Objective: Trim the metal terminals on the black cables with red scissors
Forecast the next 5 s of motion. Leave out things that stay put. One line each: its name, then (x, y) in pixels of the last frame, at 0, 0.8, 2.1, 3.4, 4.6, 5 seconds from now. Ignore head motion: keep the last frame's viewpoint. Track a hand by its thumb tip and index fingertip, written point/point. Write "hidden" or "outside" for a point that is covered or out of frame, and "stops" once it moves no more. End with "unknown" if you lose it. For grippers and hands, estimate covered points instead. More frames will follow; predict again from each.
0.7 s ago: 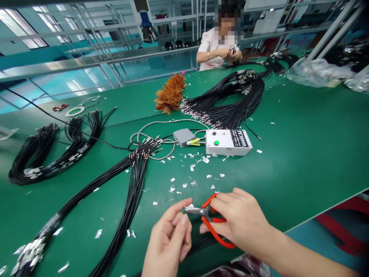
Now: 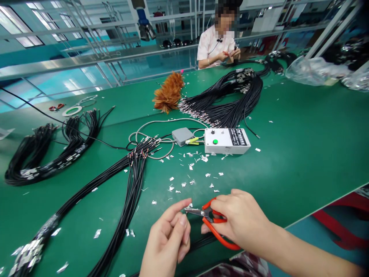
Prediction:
red-handled scissors: (210, 215) (213, 217) (213, 219) (214, 222) (214, 223) (213, 219)
right hand: (198, 228)/(219, 220) (201, 228)/(222, 224) (204, 226)/(221, 224) (201, 230)/(224, 230) (201, 235)/(226, 236) (200, 224)/(219, 224)

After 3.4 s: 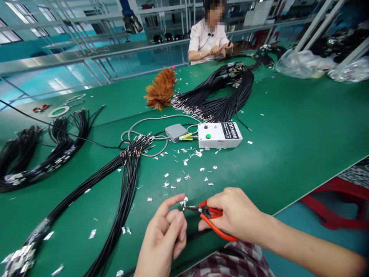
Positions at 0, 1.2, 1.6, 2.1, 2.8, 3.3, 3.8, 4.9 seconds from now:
red-handled scissors: (208, 213) (208, 215) (207, 211) (215, 192) (209, 212) (210, 211) (231, 190) (222, 202)
black cable with metal terminal: (182, 210) (182, 208) (181, 208) (182, 208) (185, 210) (184, 209) (122, 190) hidden
left hand: (185, 206)/(185, 197) (185, 204)/(182, 196) (184, 204)/(181, 196) (184, 205)/(183, 200) (192, 210)/(184, 222) (188, 209)/(183, 217) unknown
right hand: (195, 222)/(218, 220) (196, 226)/(220, 225) (194, 217)/(214, 215) (205, 191)/(212, 212) (201, 215)/(215, 211) (203, 212)/(219, 215) (217, 192)/(224, 199) (206, 211)/(206, 208)

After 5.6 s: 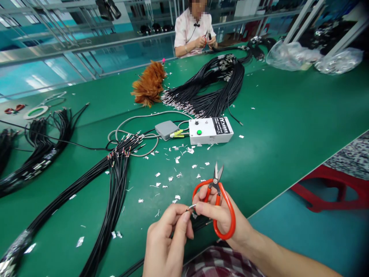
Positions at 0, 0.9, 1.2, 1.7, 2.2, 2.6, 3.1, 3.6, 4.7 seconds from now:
red-handled scissors: (216, 194) (209, 201) (212, 194) (213, 195) (213, 199) (216, 204) (218, 202) (212, 220) (209, 215)
black cable with metal terminal: (190, 209) (186, 209) (190, 211) (191, 211) (188, 209) (188, 212) (190, 213) (182, 209) (185, 209)
left hand: (191, 212)/(194, 224) (189, 211)/(191, 224) (192, 213)/(195, 223) (193, 212)/(193, 220) (189, 210)/(189, 225) (189, 210)/(190, 219) (190, 212)/(194, 226) (183, 206)/(189, 218) (187, 207)/(191, 220)
right hand: (196, 206)/(200, 200) (193, 213)/(196, 209) (195, 206)/(199, 202) (196, 206)/(198, 203) (192, 207)/(197, 204) (197, 208)/(205, 207) (197, 208)/(206, 207) (201, 238)/(223, 223) (198, 235)/(221, 222)

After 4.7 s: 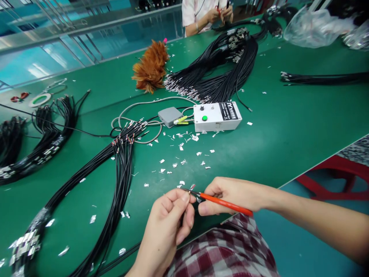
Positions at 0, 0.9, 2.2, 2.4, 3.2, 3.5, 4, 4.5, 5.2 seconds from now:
red-handled scissors: (213, 199) (212, 200) (217, 203) (215, 204) (223, 179) (211, 201) (218, 240) (220, 196) (216, 173)
black cable with metal terminal: (189, 193) (186, 191) (187, 195) (190, 194) (193, 198) (194, 205) (204, 213) (199, 202) (192, 187)
left hand: (191, 191)/(196, 203) (186, 191)/(191, 203) (188, 196)/(192, 209) (192, 194)/(193, 207) (194, 196)/(198, 211) (208, 203)/(206, 223) (230, 231)/(219, 244) unknown
right hand: (202, 217)/(226, 206) (202, 213)/(225, 205) (210, 217)/(228, 211) (204, 219)/(227, 210) (210, 198)/(219, 193) (215, 200)/(216, 201) (229, 227)/(228, 226) (223, 228)/(223, 207) (196, 188)/(206, 180)

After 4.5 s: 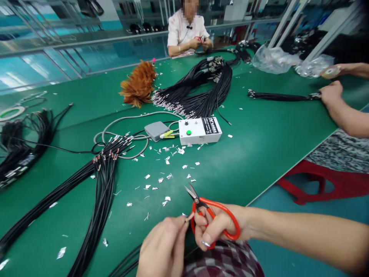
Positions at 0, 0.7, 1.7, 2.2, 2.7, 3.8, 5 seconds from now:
red-handled scissors: (203, 211) (198, 187) (193, 198) (193, 200) (186, 207) (188, 208) (194, 191)
black cable with metal terminal: (182, 219) (175, 204) (171, 200) (163, 212) (161, 217) (162, 219) (176, 217)
right hand: (205, 244)/(206, 221) (179, 205)/(189, 195) (170, 209)/(185, 202) (176, 206)/(186, 203) (174, 212)/(191, 207) (179, 208)/(193, 210) (174, 208)/(187, 199)

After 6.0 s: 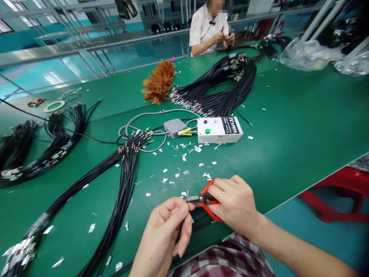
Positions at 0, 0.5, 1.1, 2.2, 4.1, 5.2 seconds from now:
red-handled scissors: (208, 201) (218, 200) (212, 188) (238, 180) (225, 193) (213, 194)
left hand: (189, 201)/(193, 211) (197, 210)/(198, 217) (197, 206)/(194, 221) (152, 193)/(151, 186) unknown
right hand: (206, 193)/(213, 200) (197, 202)/(208, 198) (195, 195)/(205, 194) (223, 173)/(224, 182) (207, 197)/(210, 200) (203, 197)/(200, 197)

